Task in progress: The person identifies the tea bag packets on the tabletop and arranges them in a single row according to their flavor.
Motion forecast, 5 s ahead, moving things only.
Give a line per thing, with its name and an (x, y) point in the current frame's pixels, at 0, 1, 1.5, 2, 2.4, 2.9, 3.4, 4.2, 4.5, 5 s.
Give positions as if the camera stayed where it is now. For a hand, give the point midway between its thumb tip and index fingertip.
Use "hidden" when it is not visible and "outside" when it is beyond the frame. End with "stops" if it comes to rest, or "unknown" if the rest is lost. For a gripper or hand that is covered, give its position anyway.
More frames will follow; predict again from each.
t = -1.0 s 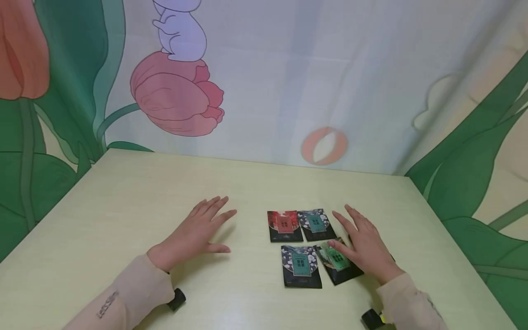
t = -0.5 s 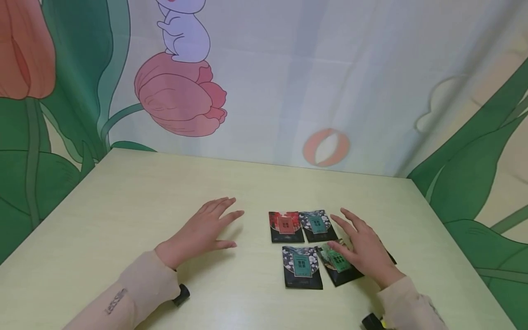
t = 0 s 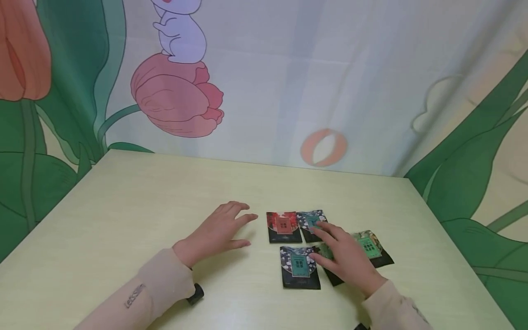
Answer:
red and black tea packet: (284, 226) (284, 226) (285, 226) (284, 227) (280, 228) (274, 229) (264, 231) (253, 236) (248, 239) (239, 242)
left hand: (254, 225) (276, 228) (282, 233) (280, 232) (277, 232) (271, 233) (261, 236) (252, 241) (246, 243) (238, 247)
right hand: (306, 235) (287, 264) stops

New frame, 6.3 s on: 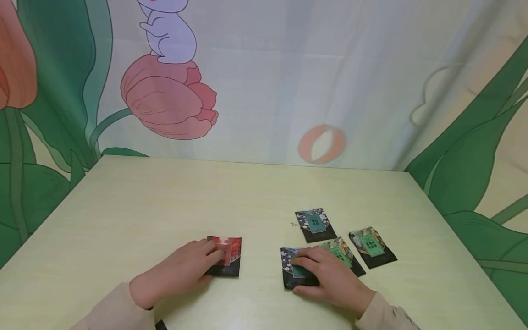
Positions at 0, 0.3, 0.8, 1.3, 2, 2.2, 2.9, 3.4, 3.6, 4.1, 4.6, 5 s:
teal floral tea packet: (301, 268) (301, 268) (301, 268) (298, 266) (293, 264) (292, 263) (284, 262) (276, 260) (273, 259) (267, 259) (262, 259) (260, 258)
right hand: (289, 266) (289, 266) (289, 265) (285, 264) (280, 262) (279, 261) (273, 259) unknown

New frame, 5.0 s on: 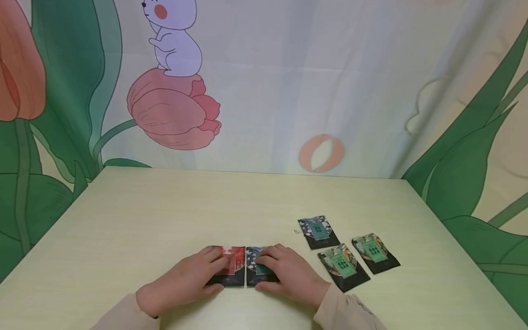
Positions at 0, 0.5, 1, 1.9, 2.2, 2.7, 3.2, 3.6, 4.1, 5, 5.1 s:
teal floral tea packet: (318, 232) (318, 232) (318, 232) (318, 232) (319, 233) (318, 232) (316, 232) (312, 231) (307, 232) (298, 239) (297, 239)
right hand: (256, 264) (255, 264) (264, 256) (299, 233) (307, 231) (310, 230) (307, 229) (303, 230) (299, 232) (290, 238) (290, 239)

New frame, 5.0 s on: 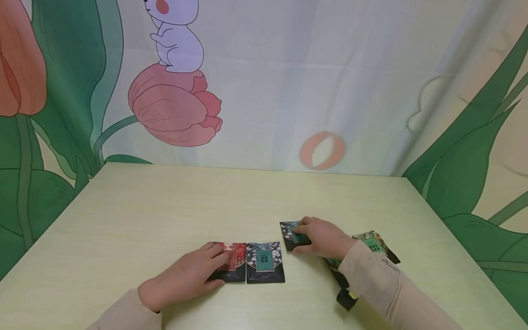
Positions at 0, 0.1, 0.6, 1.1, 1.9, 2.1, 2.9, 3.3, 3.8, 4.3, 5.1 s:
teal floral tea packet: (299, 236) (298, 236) (297, 244) (298, 249) (300, 258) stops
right hand: (291, 235) (290, 236) (290, 243) (291, 248) (292, 257) (293, 258) (299, 253) (312, 249) (324, 249) (326, 254) (328, 257)

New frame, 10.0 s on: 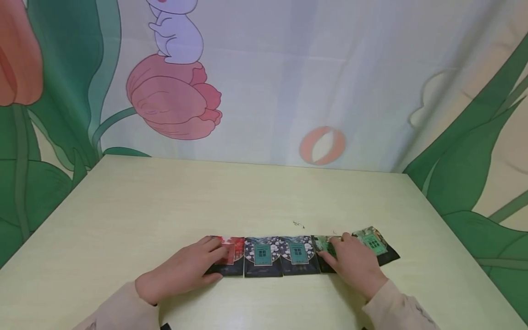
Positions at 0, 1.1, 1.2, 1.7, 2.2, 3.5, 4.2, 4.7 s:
green and black tea packet: (376, 246) (375, 246) (375, 245) (376, 248) (376, 248) (375, 249) (370, 252) (367, 254)
right hand: (322, 244) (336, 234) (337, 234) (349, 234) (351, 236) (350, 237) (348, 240) (345, 241)

